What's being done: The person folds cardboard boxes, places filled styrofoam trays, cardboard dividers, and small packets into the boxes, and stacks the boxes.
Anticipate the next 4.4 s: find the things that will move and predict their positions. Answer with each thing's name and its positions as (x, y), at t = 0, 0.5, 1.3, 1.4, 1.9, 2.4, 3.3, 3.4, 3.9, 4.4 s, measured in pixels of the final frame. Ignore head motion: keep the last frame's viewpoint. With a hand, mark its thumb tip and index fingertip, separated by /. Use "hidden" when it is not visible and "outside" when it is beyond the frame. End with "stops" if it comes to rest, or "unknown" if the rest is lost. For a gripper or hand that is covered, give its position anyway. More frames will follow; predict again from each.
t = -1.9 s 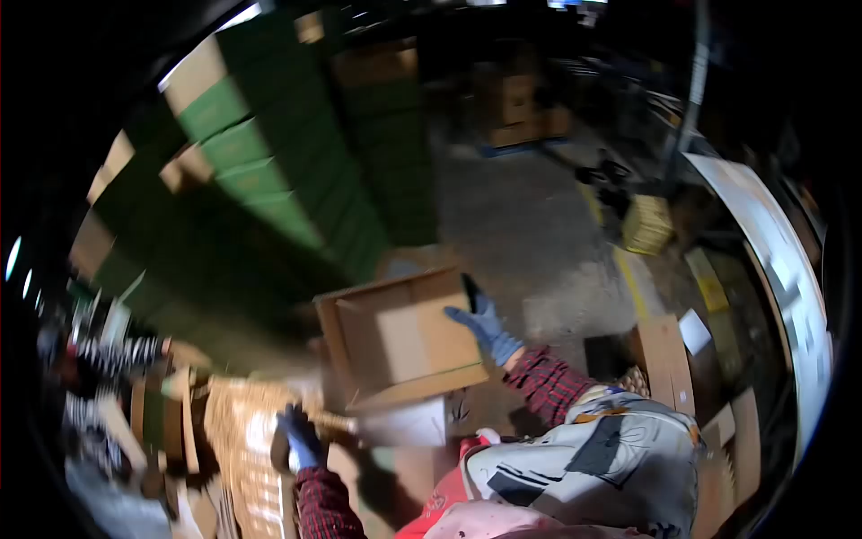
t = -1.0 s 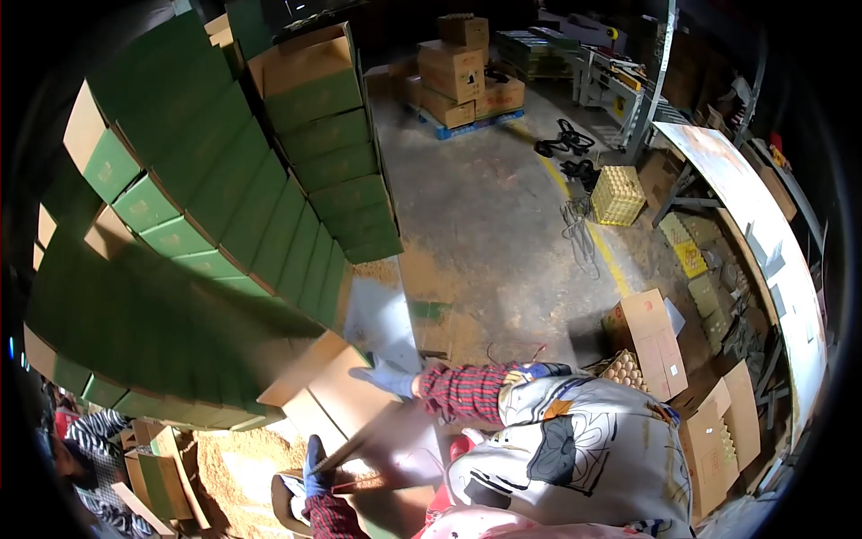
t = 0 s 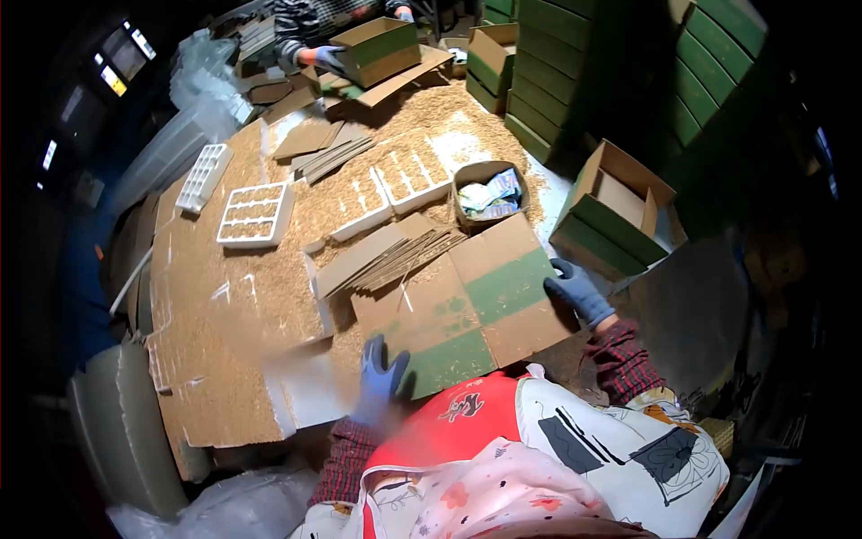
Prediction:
green and brown cardboard box: (465, 307) (465, 307) (474, 312) (476, 312) (483, 315) (532, 241) (467, 298) (461, 299) (445, 294) (426, 292)
thin white strap: (407, 299) (426, 294) (394, 348) (396, 347) (399, 370) (370, 352) (370, 352) (370, 352) hidden hidden
left hand: (408, 364)/(381, 337) (430, 316)/(407, 292) (365, 301)/(344, 297) (368, 302)/(342, 301) (372, 339)/(364, 327) (364, 361)/(344, 345) (456, 356)/(443, 307) (432, 347)/(424, 302) (478, 307)/(479, 274) (392, 360)/(381, 309)
right hand: (545, 276)/(547, 267) (565, 273)/(559, 272) (546, 291)/(551, 276) (549, 287)/(553, 272) (575, 276)/(576, 266) (626, 185)/(617, 157) (493, 207)/(508, 173) (513, 219)/(518, 178) (583, 324)/(526, 254) (538, 236)/(507, 234)

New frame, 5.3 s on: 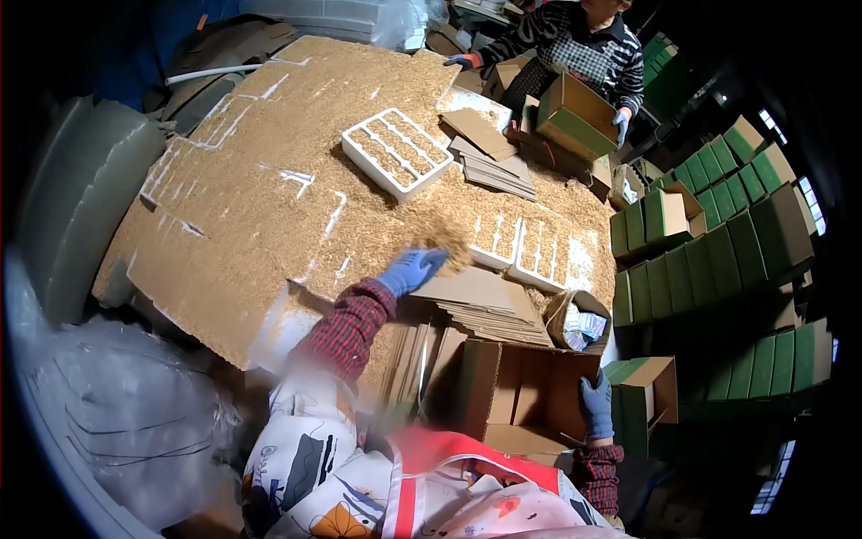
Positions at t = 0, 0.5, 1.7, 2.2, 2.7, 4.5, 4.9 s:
green and brown cardboard box: (528, 398) (531, 397) (659, 448) (659, 448) (659, 448) (512, 396) (569, 424)
filled white styrofoam tray: (353, 269) (353, 269) (527, 397) (557, 405) (555, 416) hidden hidden
left hand: (436, 265)/(441, 255) (331, 296)/(337, 295) (451, 420)/(479, 386) (535, 418)/(508, 397) (520, 397)/(521, 371) (422, 357)/(422, 338) (520, 381)/(512, 368)
right hand: (583, 379)/(586, 365) (583, 375)/(583, 365) (620, 374)/(603, 362) (590, 330)/(584, 325) (594, 322)/(593, 315) (558, 388)/(564, 372) (604, 424)/(611, 395)

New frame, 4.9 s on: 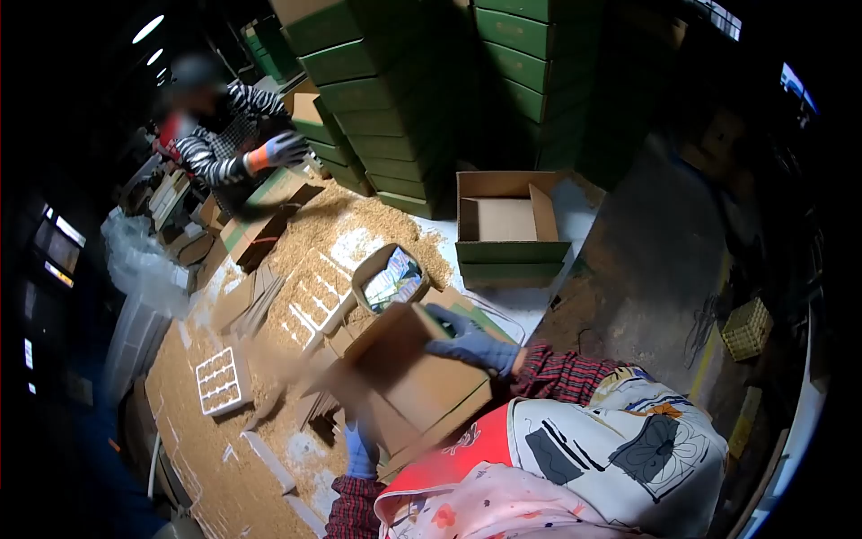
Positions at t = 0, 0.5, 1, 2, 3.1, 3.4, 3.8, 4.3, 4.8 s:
green and brown cardboard box: (411, 384) (530, 196) (508, 200) stops
green and brown cardboard box: (412, 342) (412, 342) (412, 342) (411, 375) (356, 432) (379, 410) (371, 418) (382, 424) (371, 410)
left hand: (360, 404)/(363, 395) (469, 267)/(458, 248) (425, 424)/(382, 410) (386, 435)/(331, 417) (341, 431)/(312, 417) (419, 406)/(412, 384) (377, 478)/(366, 448) (323, 460)/(322, 447) (347, 456)/(320, 445)
right hand: (433, 343)/(429, 303) (585, 185)/(593, 168) (566, 278)/(563, 277) (505, 293)/(500, 275) (387, 385)/(373, 367) (444, 376)/(418, 351) (430, 357)/(420, 329) (360, 355)/(374, 350) (351, 313)/(361, 300)

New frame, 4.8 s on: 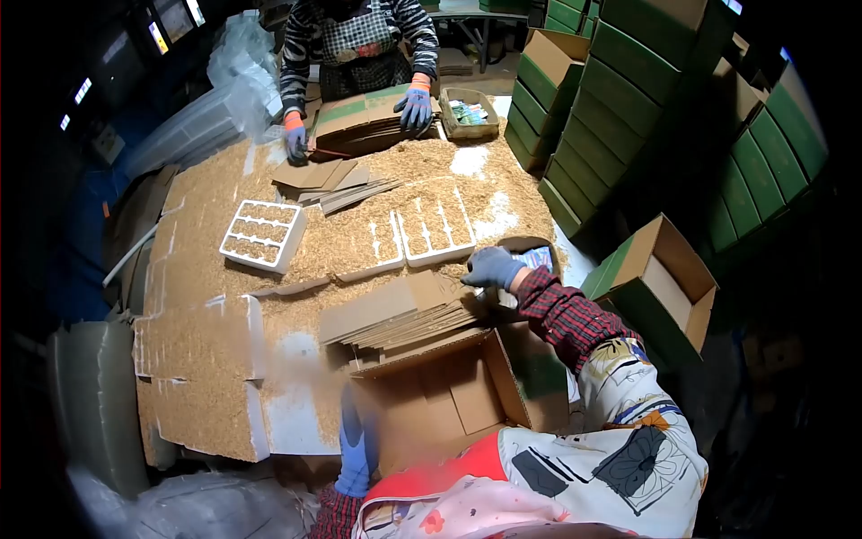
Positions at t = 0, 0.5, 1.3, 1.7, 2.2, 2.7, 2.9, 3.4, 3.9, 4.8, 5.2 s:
green and brown cardboard box: (438, 393) (436, 391) (408, 393) (438, 404) (437, 391) (437, 391) (437, 391) (437, 391) (437, 391) (525, 387) (746, 323)
filled white styrofoam tray: (435, 225) (434, 226) (503, 371) (446, 398) (436, 394) (436, 394) (436, 394) (436, 394) hidden hidden hidden
brown cardboard divider: (368, 310) (368, 310) (368, 310) (368, 310) (368, 310) (380, 315) (360, 279) (447, 338) (450, 403) (694, 286) (694, 286)
small printed packet: hidden hidden hidden hidden hidden (517, 268) (519, 259) (490, 380) hidden hidden hidden
left hand: (373, 418)/(348, 387) (378, 418)/(350, 390) (365, 391)/(353, 368) (366, 397)/(356, 372) (339, 336)/(328, 308) (346, 328)/(338, 320) (322, 323)/(320, 304) (382, 382)/(394, 363) (428, 452)/(441, 443) (433, 369)/(435, 354) (609, 288)/(608, 253)
right hand: (460, 272)/(473, 265) (449, 226)/(455, 232) (551, 336)/(511, 315) (471, 374)/(457, 357) (442, 373)/(446, 361) (513, 266)/(522, 265) (529, 265)/(528, 264) (517, 389)/(520, 374) (532, 369)/(526, 354) (590, 397)/(600, 349) (744, 367)/(757, 354)

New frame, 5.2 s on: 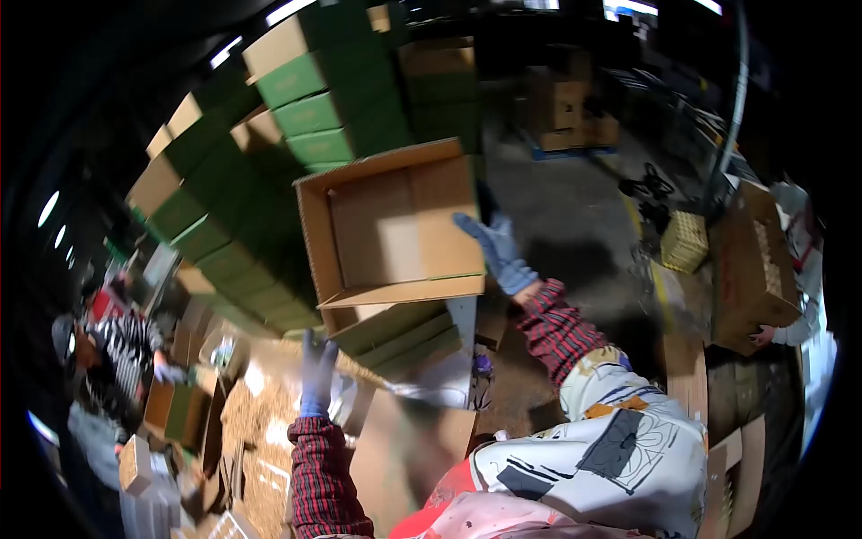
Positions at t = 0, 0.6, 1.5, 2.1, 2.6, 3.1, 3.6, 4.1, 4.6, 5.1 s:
green and brown cardboard box: (393, 226) (369, 272) stops
green and brown cardboard box: (411, 451) (411, 451) (401, 480) (380, 505) (356, 537) (361, 513) (350, 511) (345, 527) (399, 499) (397, 504)
left hand: (336, 351)/(319, 333) (392, 488)/(350, 483) outside outside outside/(322, 538) (386, 488)/(371, 478) outside/(340, 530) outside outside outside
right hand: (456, 222)/(465, 192) (466, 310)/(463, 307) (450, 385)/(444, 372) (360, 401)/(350, 387) (344, 459)/(317, 435) (432, 466)/(375, 448) (368, 459)/(353, 437) (357, 451)/(339, 460) (377, 459)/(374, 453) (367, 483)/(366, 465)

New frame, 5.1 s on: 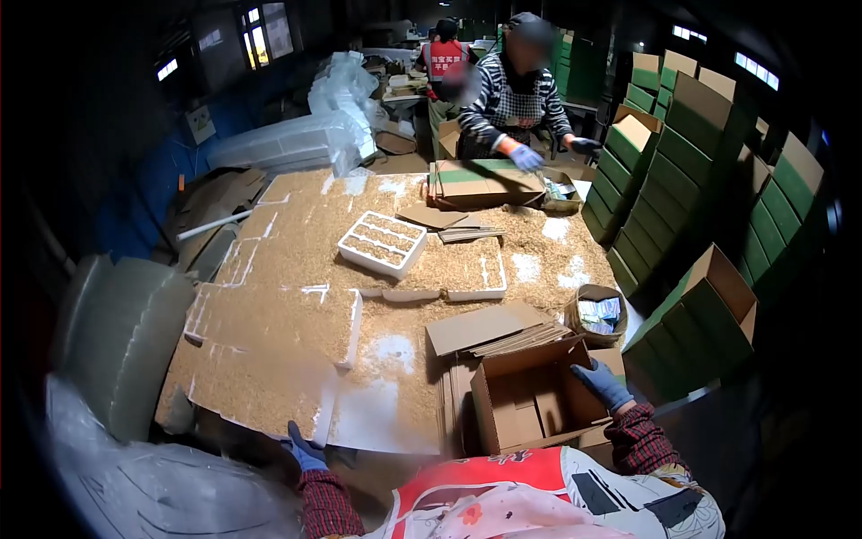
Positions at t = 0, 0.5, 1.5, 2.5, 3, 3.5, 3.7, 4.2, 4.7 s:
green and brown cardboard box: (541, 398) (535, 396) (515, 403) (515, 403) (515, 403) (515, 403) (515, 403) (515, 403) (531, 401)
filled white styrofoam tray: (267, 391) (445, 395) (537, 397) (540, 399) (527, 403) (527, 403) (527, 403) hidden hidden
brown cardboard divider: (474, 329) (474, 329) (474, 329) (474, 329) (487, 324) (487, 328) (513, 296) (532, 383) (529, 405)
small printed packet: hidden hidden hidden (601, 303) (598, 296) (579, 352) (585, 376) hidden hidden
left hand: (288, 427)/(288, 421) (378, 442)/(387, 416) (519, 415)/(482, 395) (546, 404)/(527, 369) (479, 330)/(469, 308) (470, 335)/(469, 325) (496, 317)/(498, 302) (540, 424)/(543, 417) (504, 383)/(477, 369)
right hand: (572, 368)/(576, 361) (576, 357)/(570, 355) (579, 354)/(567, 359) (591, 301)/(591, 299) (601, 300)/(599, 299) (587, 366)/(591, 355) (603, 359)/(607, 336) (562, 401)/(559, 379) (564, 380)/(576, 369)

